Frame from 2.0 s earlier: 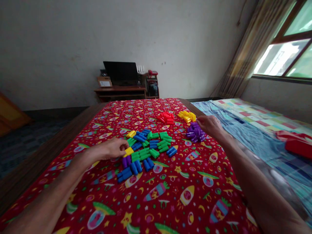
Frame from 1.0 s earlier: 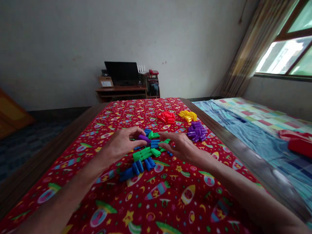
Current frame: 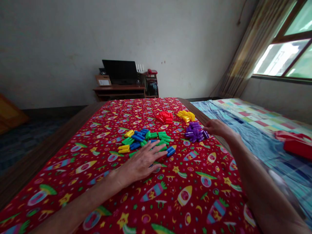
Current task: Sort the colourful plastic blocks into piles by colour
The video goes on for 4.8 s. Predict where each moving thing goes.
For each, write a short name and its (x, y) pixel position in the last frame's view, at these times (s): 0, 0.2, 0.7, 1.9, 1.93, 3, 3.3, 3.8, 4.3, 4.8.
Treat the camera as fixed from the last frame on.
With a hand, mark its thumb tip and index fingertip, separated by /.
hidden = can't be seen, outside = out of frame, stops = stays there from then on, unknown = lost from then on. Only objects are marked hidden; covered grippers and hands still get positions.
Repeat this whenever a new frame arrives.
green plastic blocks: (164, 138) (164, 138) (158, 139) (168, 137) (169, 138) (170, 139) (170, 140) stops
green plastic block: (152, 135) (152, 135) (152, 135) (152, 135) (152, 135) (152, 135) (146, 137) (167, 131) (169, 134) hidden
green plastic block: (128, 141) (128, 141) (128, 141) (128, 141) (128, 141) (128, 141) (124, 140) (119, 139) (115, 132) (152, 134)
blue plastic block: (171, 151) (171, 151) (171, 151) (159, 145) (157, 143) (143, 152) (138, 155) stops
left hand: (159, 163)/(167, 154) (158, 162)/(161, 157) (166, 167)/(172, 159) (159, 158)/(161, 156) (158, 156)/(158, 156) (146, 148)/(144, 147) (129, 136)/(130, 135) (122, 144)/(123, 135) (121, 135)/(113, 132) (140, 138)/(139, 131)
right hand: (204, 129)/(206, 133) (189, 127)/(188, 130) (162, 141)/(156, 139) (170, 133)/(168, 134) (169, 132)/(167, 134) (168, 132)/(165, 129) (152, 140)/(146, 139) (168, 133)/(165, 130) (164, 122)/(162, 124) (153, 136)/(149, 135)

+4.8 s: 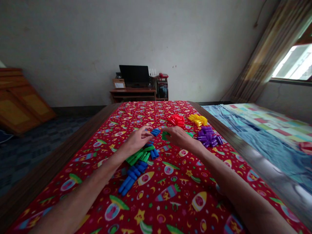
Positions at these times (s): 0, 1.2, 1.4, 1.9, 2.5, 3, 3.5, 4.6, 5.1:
green plastic block: (166, 135) (181, 134) hidden hidden hidden hidden hidden hidden hidden
green plastic block: (149, 149) (156, 144) (157, 143) (179, 137) hidden hidden hidden hidden hidden
green plastic block: hidden (142, 142) (141, 139) (157, 141) (177, 138) hidden hidden hidden hidden
green plastic blocks: (135, 157) (135, 157) (135, 157) (135, 157) (135, 157) (142, 146) (157, 136) hidden (182, 135)
green plastic block: hidden hidden hidden hidden hidden hidden hidden (162, 140) (186, 129)
left hand: (155, 138)/(153, 132) (141, 144)/(143, 141) (141, 141)/(144, 140) (158, 143)/(158, 137) (133, 150)/(134, 144) (145, 153)/(143, 149) (159, 145)/(154, 142) (164, 148)/(162, 139) (150, 156)/(147, 154)
right hand: (166, 137)/(163, 136) (152, 151)/(150, 152) (158, 143)/(157, 146) (176, 130)/(176, 135) (181, 143)/(181, 142) (166, 139)/(166, 141) (165, 134)/(168, 139) (165, 139)/(164, 140) (188, 129)/(187, 130)

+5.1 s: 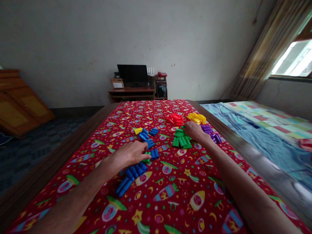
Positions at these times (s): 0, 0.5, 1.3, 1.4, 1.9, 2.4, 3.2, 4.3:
yellow plastic block: (121, 156) (121, 156) (121, 156) (121, 156) (123, 158) (158, 134) (189, 115) hidden
yellow plastic block: (138, 131) (138, 131) (138, 131) (138, 131) (138, 131) (138, 131) (138, 131) (172, 106)
green plastic block: (148, 157) (148, 139) (179, 133) (178, 134) (180, 134) hidden hidden hidden
blue plastic block: (129, 149) (129, 149) (129, 149) (129, 149) (134, 149) (145, 128) (137, 140) (141, 151)
left hand: (148, 156)/(145, 154) (152, 145)/(152, 135) (137, 136)/(139, 132) (134, 135)/(136, 132) (134, 154)/(134, 148) (149, 133)/(146, 127) (138, 145)/(139, 139) (129, 135)/(128, 141)
right hand: (186, 128)/(186, 129) (172, 128)/(173, 133) (180, 130)/(180, 130) (179, 128)/(179, 130) (150, 154)/(151, 157) (157, 136)/(159, 138) (187, 110)/(187, 114) (170, 109)/(169, 107)

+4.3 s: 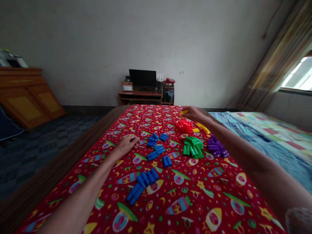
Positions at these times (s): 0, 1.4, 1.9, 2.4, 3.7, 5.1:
blue plastic block: (164, 137) (164, 137) (164, 137) (186, 146) (232, 172) (232, 172)
blue plastic blocks: (152, 143) (152, 143) (152, 143) (152, 143) (156, 149) (198, 190)
left hand: (141, 138)/(139, 144) (141, 138)/(139, 144) (141, 139)/(139, 144) (141, 139)/(139, 144) (156, 147)/(157, 143) (199, 198)/(202, 183)

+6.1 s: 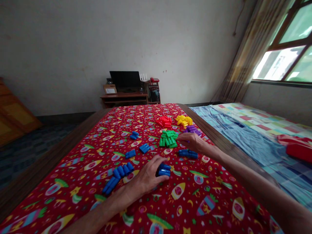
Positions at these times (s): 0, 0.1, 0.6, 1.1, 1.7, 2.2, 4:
blue plastic blocks: (164, 170) (164, 167) (170, 166) (191, 157) stops
blue plastic block: (145, 148) (145, 148) (145, 148) (145, 148) (145, 148) (155, 153) hidden
left hand: (167, 176)/(167, 162) (166, 172)/(164, 160) (168, 177)/(164, 160) (135, 155)/(137, 147) (162, 156)/(161, 151) (156, 157)/(154, 143) (136, 167)/(138, 160)

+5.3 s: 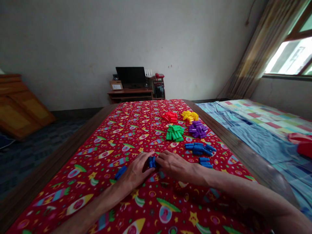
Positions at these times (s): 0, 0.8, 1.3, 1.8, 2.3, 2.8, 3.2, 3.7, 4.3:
blue plastic block: (205, 162) (205, 162) (205, 162) (205, 162) (206, 164) (204, 157) (205, 156) hidden hidden
blue plastic block: (152, 162) (156, 162) (172, 156) (189, 151) hidden hidden hidden hidden hidden
long blue plastic block: (120, 173) (120, 173) (123, 172) (126, 172) (187, 156) (193, 157) stops
left hand: (153, 166)/(154, 153) (157, 167)/(158, 154) (151, 170)/(152, 160) (129, 174)/(133, 163) (188, 163)/(191, 150) (196, 163)/(193, 144) (195, 162)/(194, 152) (157, 150)/(160, 148) (146, 152)/(151, 151)
right hand: (160, 169)/(156, 167) (195, 144)/(192, 145) (179, 160)/(177, 163) (195, 148)/(196, 153) (205, 164)/(198, 162) (211, 157)/(206, 149) (210, 161)/(206, 143) (192, 164)/(195, 172) (146, 195)/(148, 189)

